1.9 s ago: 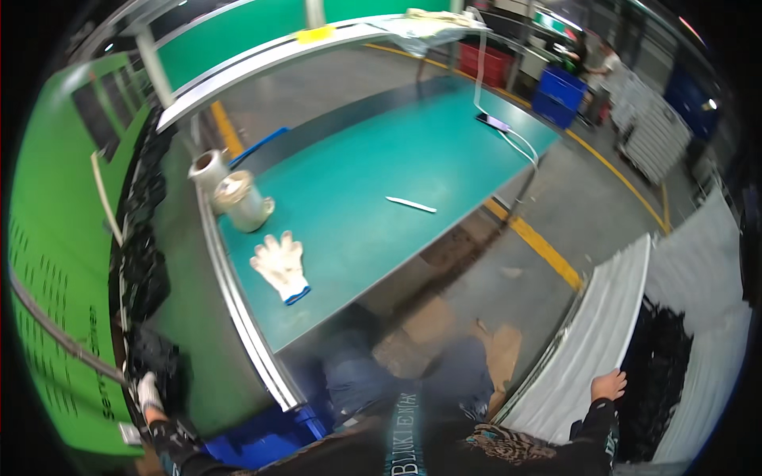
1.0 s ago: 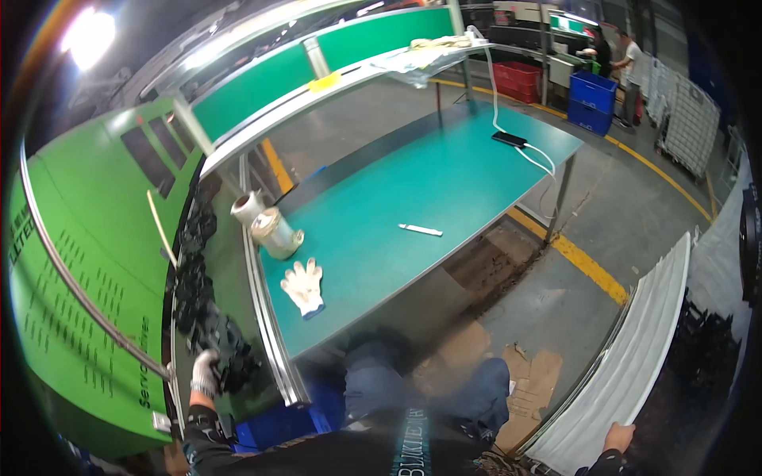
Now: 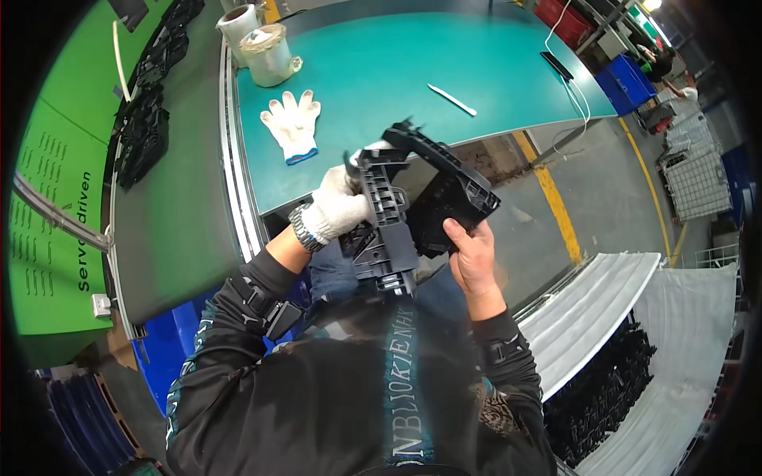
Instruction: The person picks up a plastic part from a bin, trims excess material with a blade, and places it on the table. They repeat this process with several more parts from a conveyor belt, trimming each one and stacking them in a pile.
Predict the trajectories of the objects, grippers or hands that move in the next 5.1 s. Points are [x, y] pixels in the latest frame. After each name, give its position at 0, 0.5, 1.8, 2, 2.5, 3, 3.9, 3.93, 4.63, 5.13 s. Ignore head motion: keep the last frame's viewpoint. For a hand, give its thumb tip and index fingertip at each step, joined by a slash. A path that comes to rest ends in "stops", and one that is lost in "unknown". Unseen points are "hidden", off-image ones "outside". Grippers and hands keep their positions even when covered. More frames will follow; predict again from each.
black plastic molded part: [417, 205] [425, 205] [418, 233] [419, 235] [416, 236] [417, 240] [416, 240] [415, 240] [409, 225] [410, 189]
left hand: [393, 198]/[395, 187] [402, 195]/[404, 176] [404, 212]/[406, 191] [410, 215]/[412, 194] [403, 215]/[405, 195] [404, 220]/[405, 202] [400, 223]/[403, 207] [400, 222]/[402, 207] [396, 206]/[393, 190] [388, 166]/[392, 159]
right hand: [445, 222]/[450, 197] [454, 247]/[462, 228] [451, 179]/[447, 180] [454, 177]/[448, 180] [452, 177]/[444, 180] [447, 184]/[440, 186] [441, 181]/[435, 185] [440, 180]/[434, 184] [426, 166]/[421, 171] [419, 126]/[418, 137]

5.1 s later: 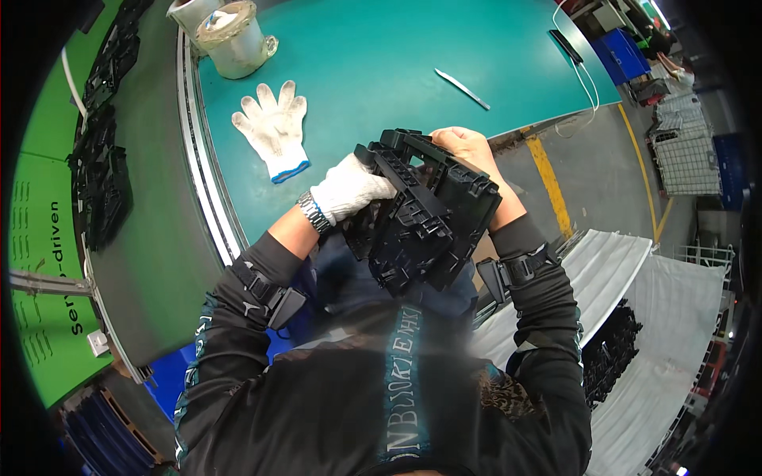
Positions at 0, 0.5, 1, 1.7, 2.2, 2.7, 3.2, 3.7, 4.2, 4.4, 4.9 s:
black plastic molded part: [425, 211] [424, 195] [419, 191] [421, 198] [419, 198] [421, 199] [423, 198] [429, 174] [364, 74] [331, 41] [304, 26]
slim metal trimming blade: [462, 89] [462, 89] [458, 90] [457, 133] [453, 143] [453, 143] [448, 121] [437, 121] [426, 120] stops
left hand: [399, 186]/[403, 174] [396, 173]/[398, 162] [396, 175]/[394, 169] [401, 176]/[403, 165] [401, 179]/[398, 166] [400, 181]/[397, 166] [401, 179]/[398, 164] [397, 159]/[395, 154] [316, 54]/[333, 58] [308, 16]/[322, 20] outside/[297, 2]
right hand: [434, 133]/[431, 144] [428, 124]/[426, 135] [464, 100]/[469, 92] [464, 140]/[459, 136] [461, 148]/[453, 144] [462, 149]/[457, 143] [457, 128]/[456, 122] [472, 114]/[468, 111] [404, 69]/[409, 54] [367, 35]/[356, 39] [320, 13]/[320, 22]

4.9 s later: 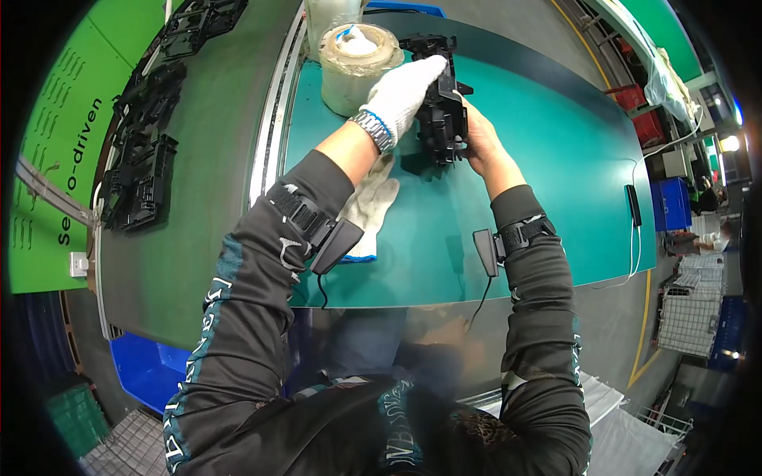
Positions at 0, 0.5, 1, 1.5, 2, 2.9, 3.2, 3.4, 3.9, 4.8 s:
black plastic molded part: [438, 102] [439, 99] [431, 98] [429, 90] [429, 89] [424, 95] stops
black plastic molded part: [139, 182] [139, 182] [139, 182] [139, 182] [139, 182] [153, 193] [152, 208] [149, 212] [159, 217] [342, 263]
left hand: [443, 59]/[445, 73] [425, 66]/[425, 66] [430, 79]/[423, 66] [431, 73]/[413, 59] [417, 91]/[406, 73] [123, 187]/[122, 175] [137, 202]/[140, 184] [131, 185]/[129, 153] [153, 185]/[153, 164] [312, 238]/[312, 222]
right hand: [458, 94]/[447, 97] [460, 96]/[453, 82] [445, 85]/[441, 82] [442, 74]/[438, 75] [452, 80]/[451, 82] [500, 246]/[516, 230] [500, 244]/[515, 230] [497, 245]/[510, 235] [487, 250]/[506, 236] [491, 248]/[504, 237]

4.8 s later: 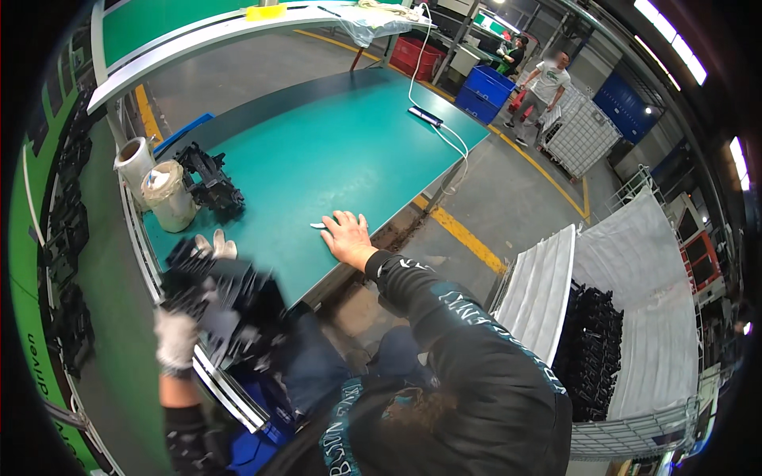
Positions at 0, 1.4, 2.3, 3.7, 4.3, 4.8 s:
black plastic molded part: [226, 307] [349, 318] [349, 318] [335, 314] stops
slim metal trimming blade: [324, 226] [354, 269] [368, 269] [351, 304] [372, 304] [377, 312]
left hand: [199, 304]/[194, 295] [342, 300]/[338, 282] [339, 298]/[341, 281] [330, 299]/[331, 282] stops
right hand: [324, 234]/[327, 221] [379, 251]/[372, 252] [378, 276]/[376, 254] [365, 306]/[359, 294] [376, 298]/[370, 293] [376, 299]/[368, 297]

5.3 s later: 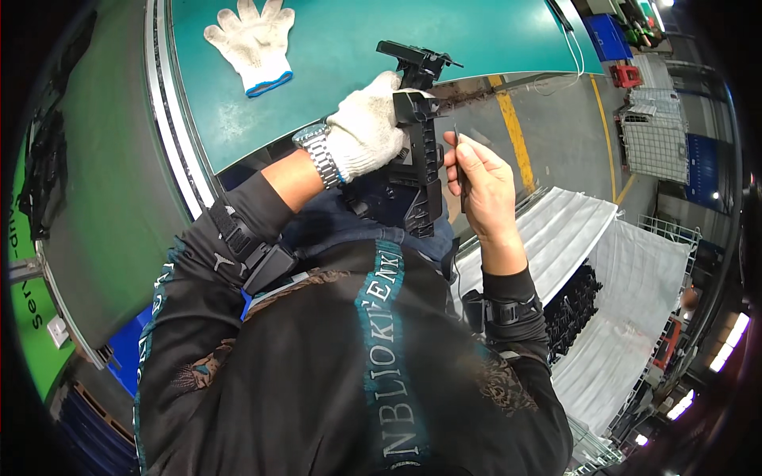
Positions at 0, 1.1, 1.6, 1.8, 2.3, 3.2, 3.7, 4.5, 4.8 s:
black plastic molded part: [412, 140] [397, 187] [413, 156] [437, 165] [413, 161] outside outside outside outside
slim metal trimming blade: [460, 167] [364, 36] [366, 45] stops
left hand: [407, 120]/[414, 98] [413, 167]/[421, 154] [415, 133]/[415, 127] [413, 137]/[416, 121] [382, 135]/[378, 133] outside outside [97, 153]/[90, 147] [37, 242]/[30, 245]
right hand: [461, 148]/[447, 141] [378, 36]/[376, 29] [509, 154]/[481, 136] [498, 172]/[492, 148] [409, 213]/[435, 165] outside outside [438, 1]/outside [446, 31]/[439, 29]

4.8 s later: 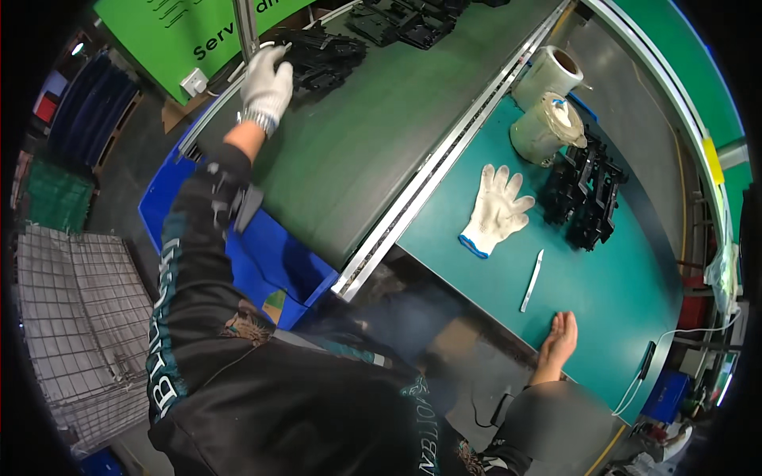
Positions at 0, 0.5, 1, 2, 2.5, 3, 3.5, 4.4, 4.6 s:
black plastic molded part: [317, 59] hidden hidden hidden [314, 113] [324, 110] [266, 119] [416, 190] [491, 291]
left hand: [285, 63]/[280, 51] [329, 52]/[326, 49] [486, 153]/[492, 143] [393, 110]/[418, 85] [287, 172]/[311, 117] [311, 101]/[300, 78] [240, 99]/[248, 49] [406, 181]/[405, 159] [500, 281]/[511, 262]
right hand: [571, 319]/[570, 313] [533, 291]/[541, 290] [515, 285]/[532, 285] [506, 306]/[516, 303] [524, 298]/[534, 296] [541, 297]/[540, 296] [537, 296]/[539, 295] [526, 288]/[535, 290] [529, 311]/[531, 312]

